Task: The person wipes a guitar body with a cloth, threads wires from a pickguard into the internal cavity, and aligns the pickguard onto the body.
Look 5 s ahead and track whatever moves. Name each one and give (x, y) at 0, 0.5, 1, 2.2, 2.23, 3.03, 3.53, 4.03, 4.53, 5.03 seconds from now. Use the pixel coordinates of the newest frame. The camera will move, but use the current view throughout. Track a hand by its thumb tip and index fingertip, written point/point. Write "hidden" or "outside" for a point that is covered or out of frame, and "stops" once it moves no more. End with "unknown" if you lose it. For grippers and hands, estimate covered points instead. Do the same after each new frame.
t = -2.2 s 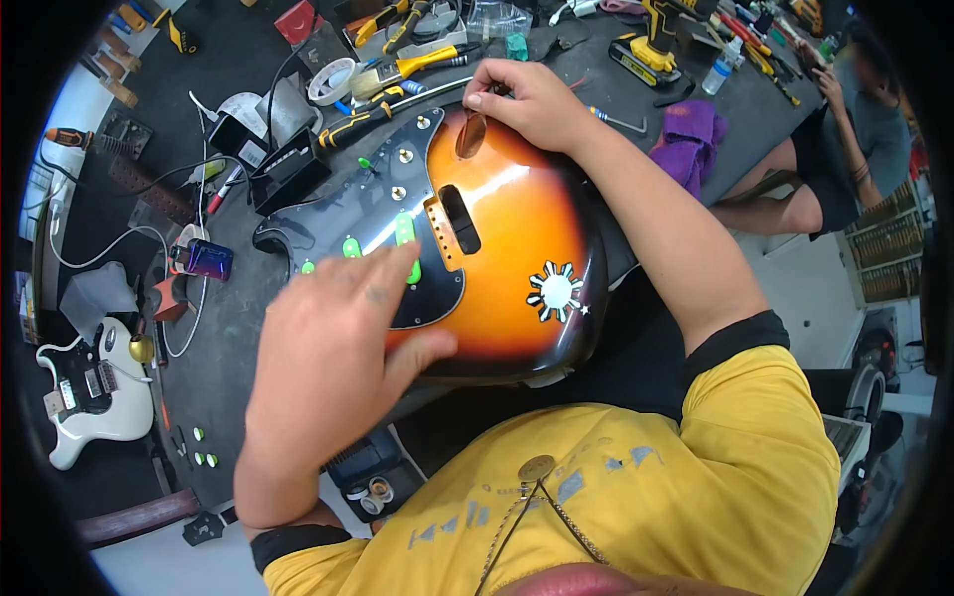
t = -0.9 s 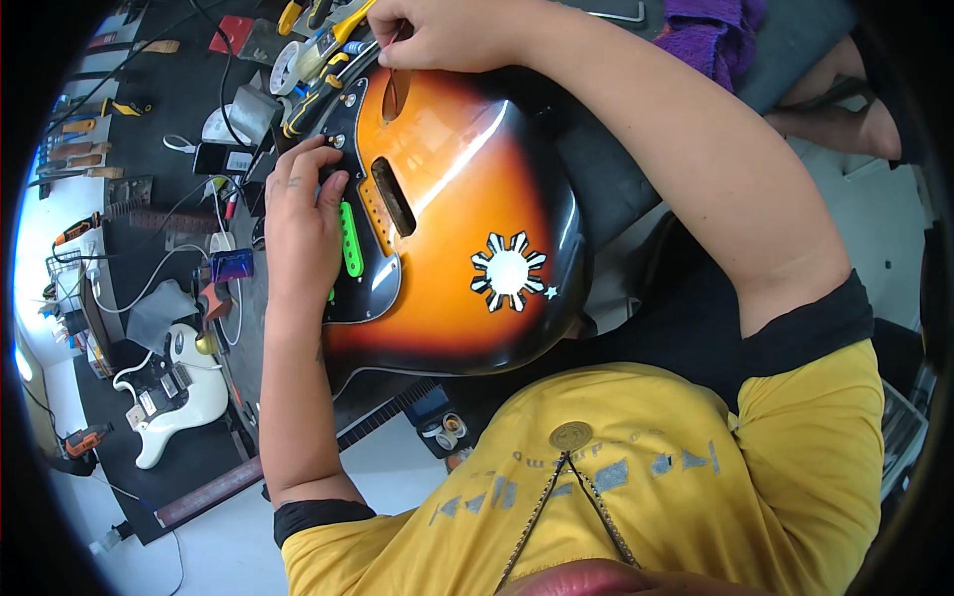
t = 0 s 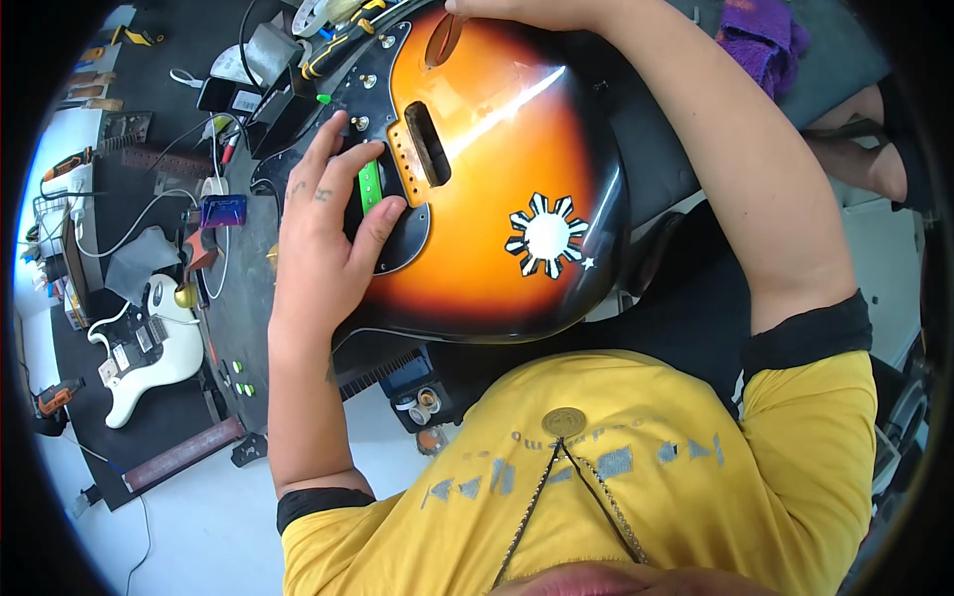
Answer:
black pickguard with green pickups: (355, 171) (343, 179) (339, 180) (339, 185) (336, 185) (343, 187) (344, 196) (344, 193) (340, 179) (319, 160)
thin red and black wires: (449, 27) (453, 31) (477, 17) hidden hidden hidden hidden hidden hidden hidden
left hand: (395, 202)/(377, 150) (366, 254)/(349, 208) (389, 255)/(352, 179) (365, 247)/(324, 175) (368, 246)/(328, 175) (387, 251)/(352, 177) (371, 248)/(354, 171) (394, 279)/(360, 174) (363, 255)/(334, 183) (303, 249)/(291, 174)
right hand: (455, 9)/outside (456, 12)/(471, 5) outside outside outside outside outside outside outside outside

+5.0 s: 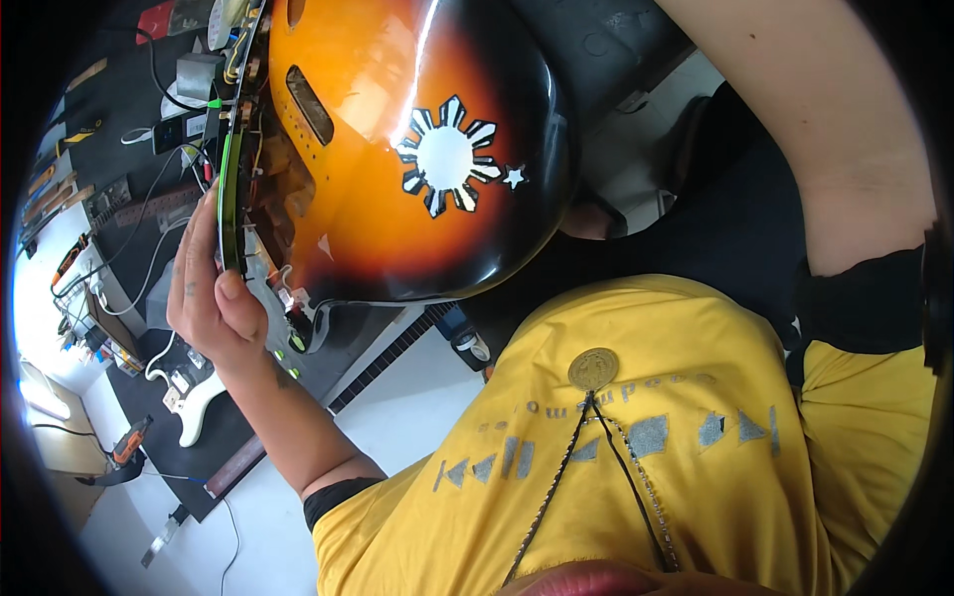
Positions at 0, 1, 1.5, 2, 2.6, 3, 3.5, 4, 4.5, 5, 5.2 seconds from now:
black pickguard with green pickups: (234, 164) (239, 166) (237, 170) (260, 171) (269, 179) (269, 164) (284, 166) (269, 174) (270, 171) (277, 180) (259, 214)
left hand: (221, 267)/(211, 191) (233, 258)/(221, 190) (226, 263)/(216, 191) (278, 245)/(242, 183) (304, 228)/(265, 173) (304, 150)/(260, 97) (290, 95)/(274, 44) (317, 190)/(275, 63) (326, 188)/(267, 77) (292, 291)/(277, 271) (300, 287)/(283, 265)
right hand: outside outside outside outside outside outside outside outside outside (255, 23)/outside (349, 254)/(283, 210)

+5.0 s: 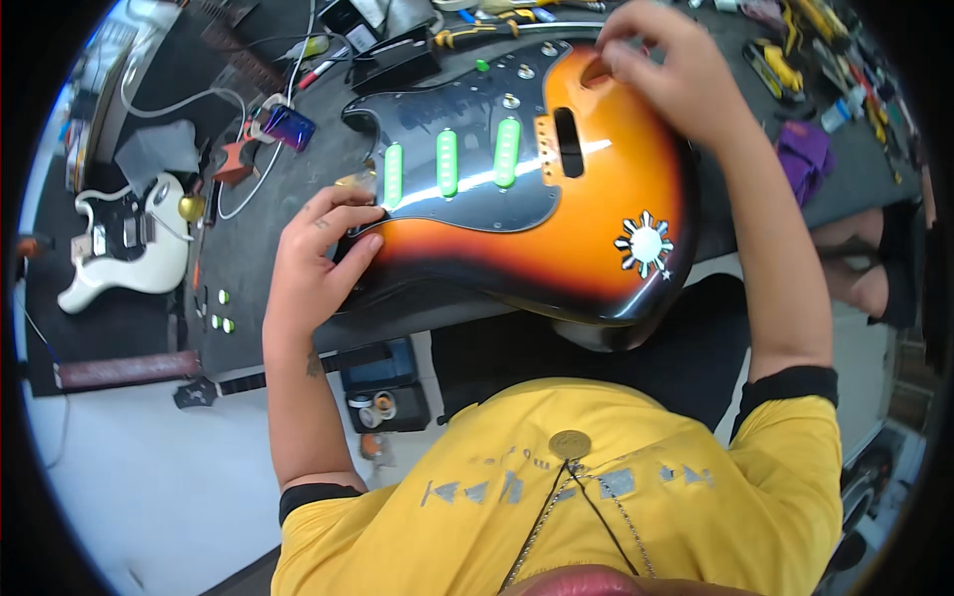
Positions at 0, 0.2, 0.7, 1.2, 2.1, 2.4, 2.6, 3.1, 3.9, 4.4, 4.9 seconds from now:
black pickguard with green pickups: (450, 149) (453, 152) (462, 139) (464, 142) (463, 138) (461, 138) (463, 137) (467, 138) (470, 146) (480, 143) (478, 145)
left hand: (371, 239)/(374, 212) (378, 242)/(381, 213) (370, 236)/(375, 209) (368, 231)/(376, 208) (363, 232)/(374, 206) (365, 234)/(375, 206) (367, 234)/(376, 203) (366, 230)/(377, 204) (294, 143)/(300, 133) (349, 221)/(356, 207) (359, 222)/(363, 204)
right hand: (596, 74)/(595, 53) (507, 244)/(484, 176) (509, 250)/(480, 177) (504, 246)/(483, 164) (553, 222)/(530, 195) (555, 215)/(533, 189) (542, 211)/(534, 174) (527, 222)/(540, 166) (535, 228)/(541, 171) (553, 218)/(543, 170) (563, 208)/(549, 161)

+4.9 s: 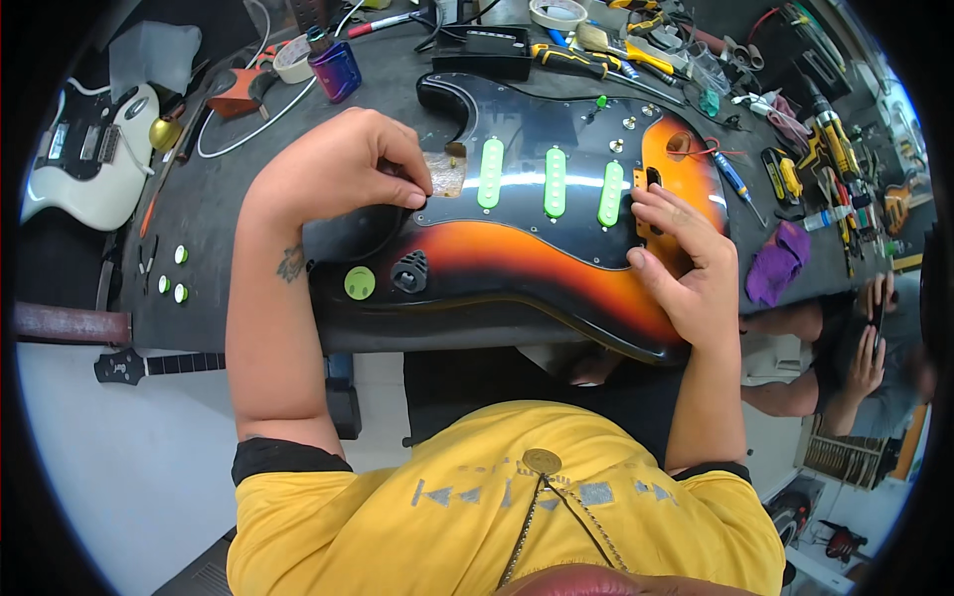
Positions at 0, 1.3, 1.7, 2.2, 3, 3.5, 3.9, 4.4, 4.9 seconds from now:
black pickguard with green pickups: (552, 167) (570, 164) (491, 97) stops
left hand: (413, 206)/(424, 186) (448, 173)/(464, 157) unknown
right hand: (637, 255)/(639, 211) (653, 237)/(650, 206) (671, 235)/(673, 223) (660, 250)/(663, 229) (636, 254)/(640, 227) (638, 239)/(642, 206) (642, 243)/(649, 212) (625, 246)/(629, 214) (640, 173)/(638, 149)

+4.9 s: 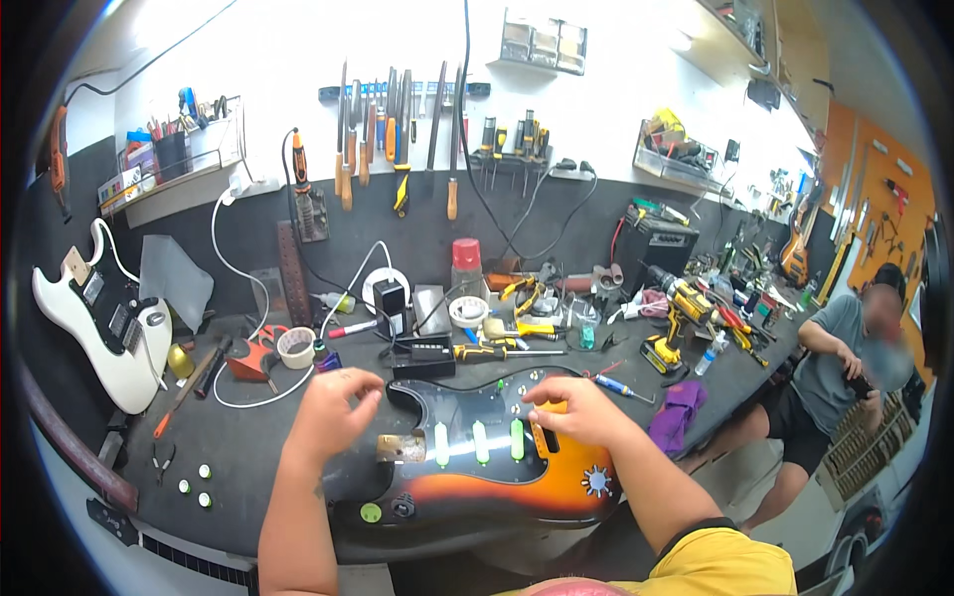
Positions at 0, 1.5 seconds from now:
left hand: (375, 400)/(377, 389) (384, 420)/(385, 407)
right hand: (530, 419)/(528, 403) (639, 428)/(635, 425)

